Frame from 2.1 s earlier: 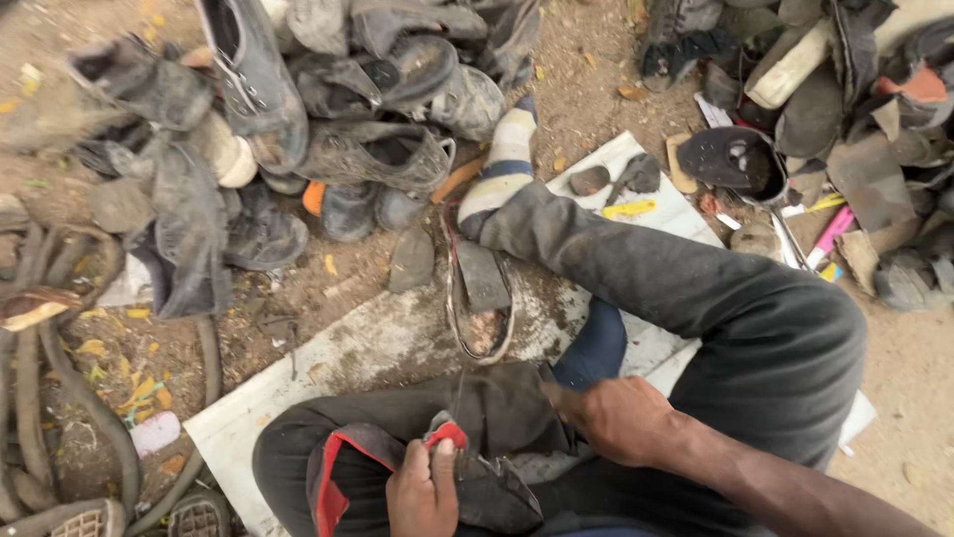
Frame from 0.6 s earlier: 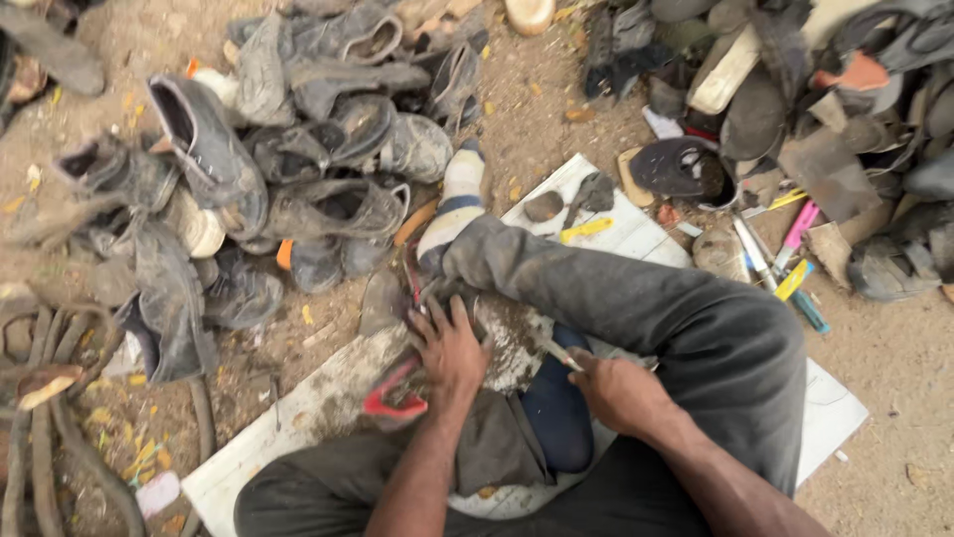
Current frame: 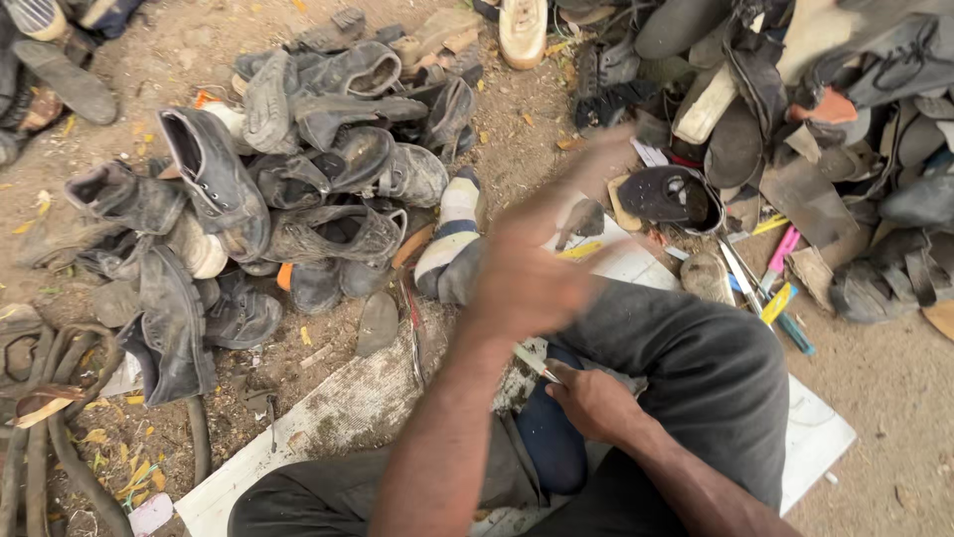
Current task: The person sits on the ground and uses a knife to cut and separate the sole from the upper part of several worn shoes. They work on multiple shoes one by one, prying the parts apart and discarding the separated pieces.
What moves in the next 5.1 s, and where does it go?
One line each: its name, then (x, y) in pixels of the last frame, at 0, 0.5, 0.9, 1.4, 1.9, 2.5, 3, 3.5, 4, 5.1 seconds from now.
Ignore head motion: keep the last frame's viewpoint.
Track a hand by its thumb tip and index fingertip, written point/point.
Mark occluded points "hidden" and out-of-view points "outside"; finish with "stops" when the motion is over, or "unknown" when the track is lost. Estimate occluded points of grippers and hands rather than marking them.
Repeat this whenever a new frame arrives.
knife with orange-banded handle: (540, 367) (520, 374) (516, 385) (511, 393) (516, 391) (482, 366) (465, 372) (448, 363) (438, 366) (471, 402)
brown sole with pale rim: (425, 328) (431, 373) hidden hidden hidden hidden hidden hidden hidden hidden
dusty low lace-up shoe (upper): (334, 233) (334, 233) (334, 233) (322, 271) (396, 343) (416, 312) (417, 319) (412, 315) (410, 316) (443, 313)
left hand: (575, 255)/(559, 195) (408, 366)/(414, 379) (380, 374)/(382, 374) (391, 282)/(376, 288) (407, 409)/(398, 395) (431, 358)/(422, 355) (422, 368)/(424, 360) (420, 361)/(412, 354) (420, 360)/(414, 355) (462, 346)/(465, 344)
right hand: (551, 389)/(551, 362) (539, 402)/(535, 368) (534, 409)/(532, 378) (525, 413)/(520, 386) (527, 419)/(524, 380) (503, 394)/(500, 367) (493, 391)/(472, 353) (477, 390)/(463, 365) (450, 386)/(450, 379) (476, 434)/(474, 403)

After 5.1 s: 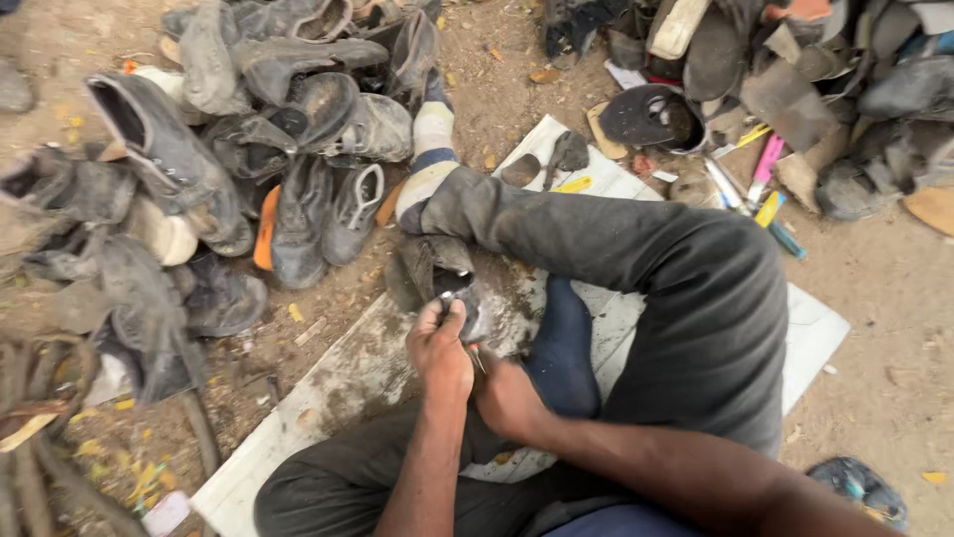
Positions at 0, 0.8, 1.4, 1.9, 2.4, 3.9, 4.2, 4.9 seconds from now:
knife with orange-banded handle: (479, 362) (477, 379) (551, 343) (483, 304) (484, 305) (464, 342) (486, 371) (480, 358)
dusty low lace-up shoe (upper): (437, 276) (438, 294) (441, 326) (369, 316) (417, 327) (421, 300) (430, 294) (401, 295)
left hand: (462, 308)/(464, 305) (461, 353)/(449, 330) (513, 333)/(512, 335) (448, 274)/(427, 272) (430, 256)/(428, 265) (418, 292)/(418, 288) (472, 333)/(421, 307) (416, 301)/(373, 298)
right hand: (489, 393)/(482, 363) (477, 402)/(479, 389) (558, 360)/(553, 339) (489, 317)/(496, 316) (487, 320)/(488, 307) (489, 376)/(483, 356) (500, 390)/(499, 381) (494, 369)/(495, 355)

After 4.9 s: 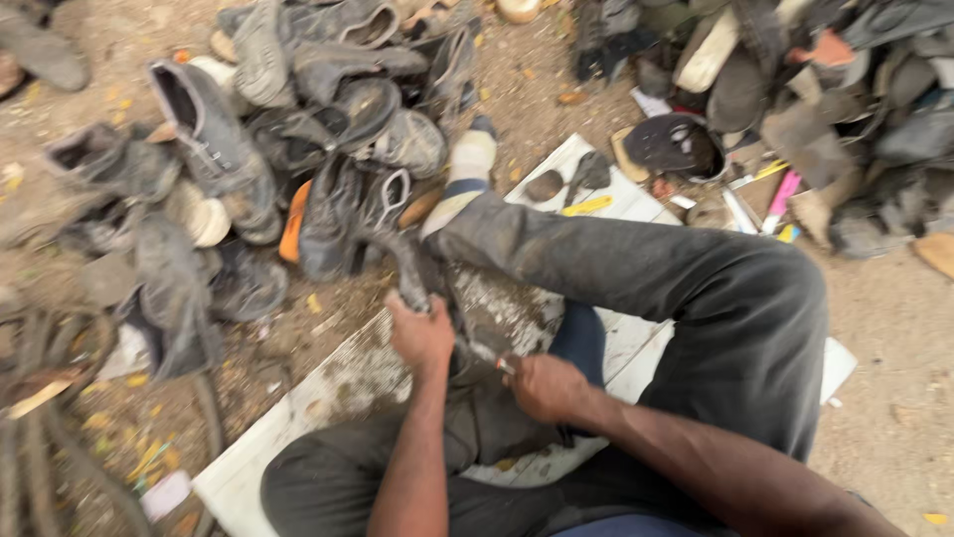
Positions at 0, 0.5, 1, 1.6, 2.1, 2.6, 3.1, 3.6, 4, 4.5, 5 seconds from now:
knife with orange-banded handle: (493, 359) (489, 398) (473, 380) (409, 288) (409, 270) (503, 173) (456, 172) (465, 281) (416, 284) (410, 294) (447, 309)
dusty low lace-up shoe (upper): (422, 291) (413, 295) (393, 319) (402, 337) (402, 343) (401, 336) (416, 332) (393, 319) (423, 353) (421, 364) (405, 368)
left hand: (436, 298)/(393, 291) (428, 297)/(381, 295) (402, 323)/(379, 315) (402, 338)/(384, 331) (399, 342)/(381, 332) (398, 336)/(379, 337) (400, 325)/(352, 296) (419, 294)/(405, 287) (417, 304)/(408, 303) (409, 307)/(405, 307) (396, 316)/(390, 314)
right hand: (507, 371)/(508, 358) (499, 416)/(495, 396) (480, 409)/(488, 389) (438, 321)/(426, 285) (436, 291)/(424, 267) (512, 191)/(524, 177) (491, 204)/(495, 198) (497, 311)/(489, 305) (437, 303)/(436, 293) (446, 319)/(443, 311) (468, 346)/(463, 334)

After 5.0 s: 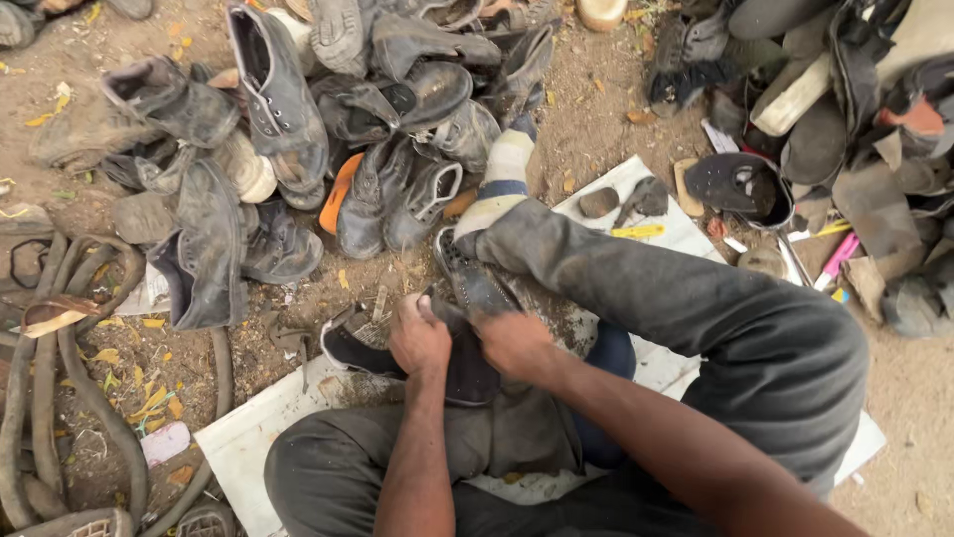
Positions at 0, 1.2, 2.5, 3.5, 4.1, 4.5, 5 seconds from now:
knife with orange-banded handle: (480, 304) (554, 322) (644, 259) (534, 300) (530, 332) (498, 360) (473, 330)
dusty low lace-up shoe (upper): (425, 355) (593, 128) (874, 116) stops
dark stitched shoe sole: (477, 286) (477, 286) (362, 381) hidden outside outside hidden
gray ankle boot with purple lining: (203, 246) (203, 246) (203, 246) (386, 331) (433, 287) (443, 268) (444, 279)
left hand: (429, 302)/(422, 299) (586, 259)/(578, 255) (442, 354)/(437, 349) (401, 354)/(359, 341) (413, 336)/(411, 323) (436, 318)/(435, 308) (431, 337)/(434, 328)
right hand: (496, 346)/(491, 332) (554, 324)/(551, 312) (630, 296)/(634, 262) (530, 329)/(536, 297) (541, 363)/(547, 354) (517, 399)/(520, 374) (490, 349)/(506, 344)

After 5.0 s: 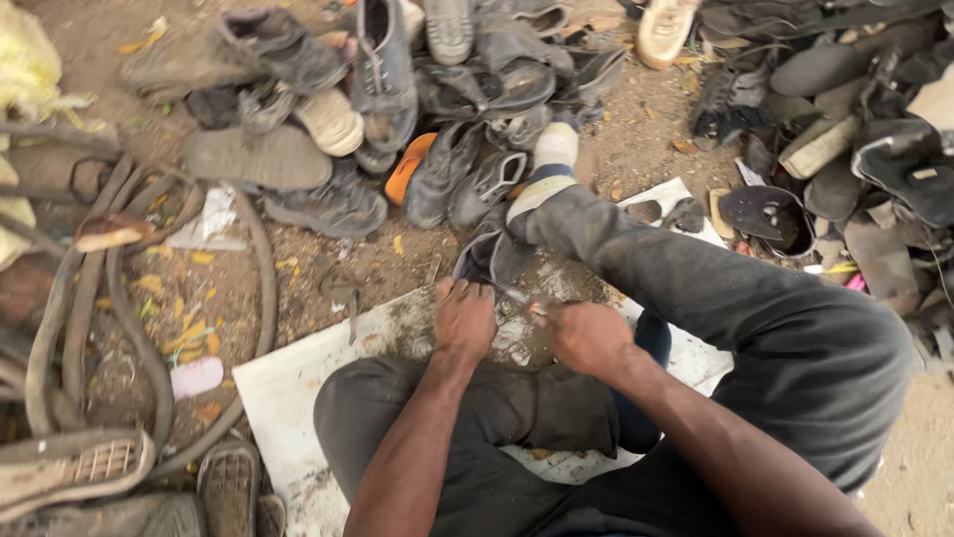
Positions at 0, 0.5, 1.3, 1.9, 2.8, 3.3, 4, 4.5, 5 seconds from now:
knife with orange-banded handle: (525, 303) (526, 321) (512, 321) (522, 352) (571, 341) (568, 358) (558, 337) (575, 357) (555, 314)
gray ankle boot with purple lining: (495, 257) (489, 259) (493, 262) (494, 272) (547, 270) (560, 270) (565, 266) (565, 277) (497, 301)
left hand: (480, 307)/(483, 299) (482, 317)/(481, 309) (488, 313)/(484, 308) (502, 312)/(493, 302) (567, 307)/(567, 301) (572, 288)/(571, 286) (582, 276)/(585, 280) (563, 311)/(547, 307) (540, 283)/(531, 273)
right hand: (541, 321)/(553, 320) (544, 351)/(529, 303) (532, 350)/(519, 306) (523, 354)/(522, 350) (568, 367)/(570, 343) (569, 379)/(573, 355) (548, 355)/(553, 343) (576, 378)/(575, 367) (555, 328)/(556, 318)

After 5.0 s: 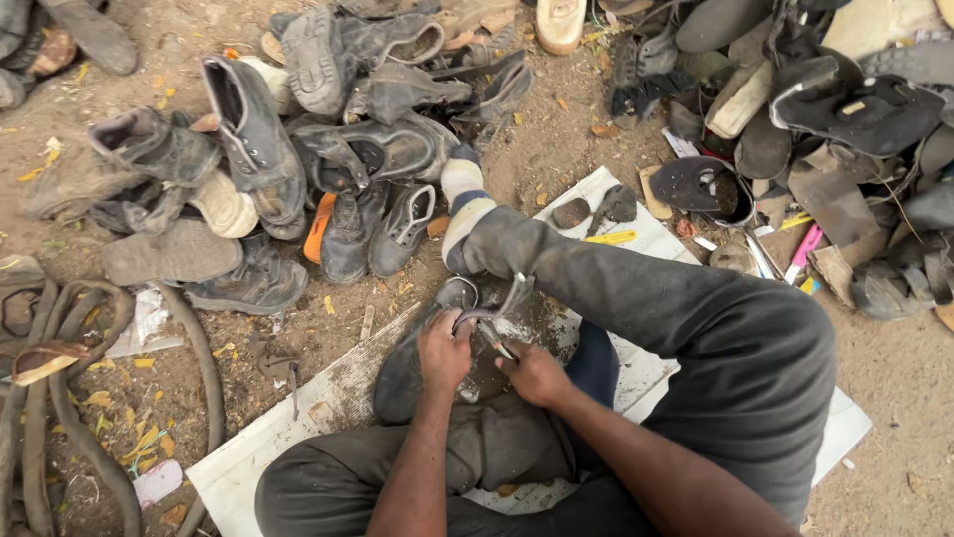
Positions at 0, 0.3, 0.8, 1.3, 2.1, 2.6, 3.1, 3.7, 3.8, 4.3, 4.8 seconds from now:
knife with orange-banded handle: (498, 343) (481, 340) (472, 357) (487, 406) (500, 351) (509, 314) (473, 306) (494, 320) (478, 321) (496, 366) (492, 400)
gray ankle boot with purple lining: (425, 351) (415, 357) (416, 346) (425, 333) (437, 322) (440, 316) (433, 325) stops
left hand: (470, 319)/(460, 310) (453, 314)/(443, 311) (442, 313)/(440, 318) (433, 303)/(435, 318) (469, 292)/(444, 295) (457, 313)/(461, 304) (451, 313)/(444, 314) (445, 310)/(438, 313) (445, 312)/(438, 316) (434, 317)/(434, 316) (421, 319)/(423, 306)
right hand: (499, 359)/(501, 346) (484, 363)/(487, 349) (477, 375)/(475, 353) (515, 421)/(505, 406) (492, 271)/(488, 255) (532, 348)/(532, 340) (485, 324)/(487, 324) (489, 329)/(487, 319) (487, 330)/(485, 319) (499, 378)/(504, 370) (507, 433)/(510, 412)

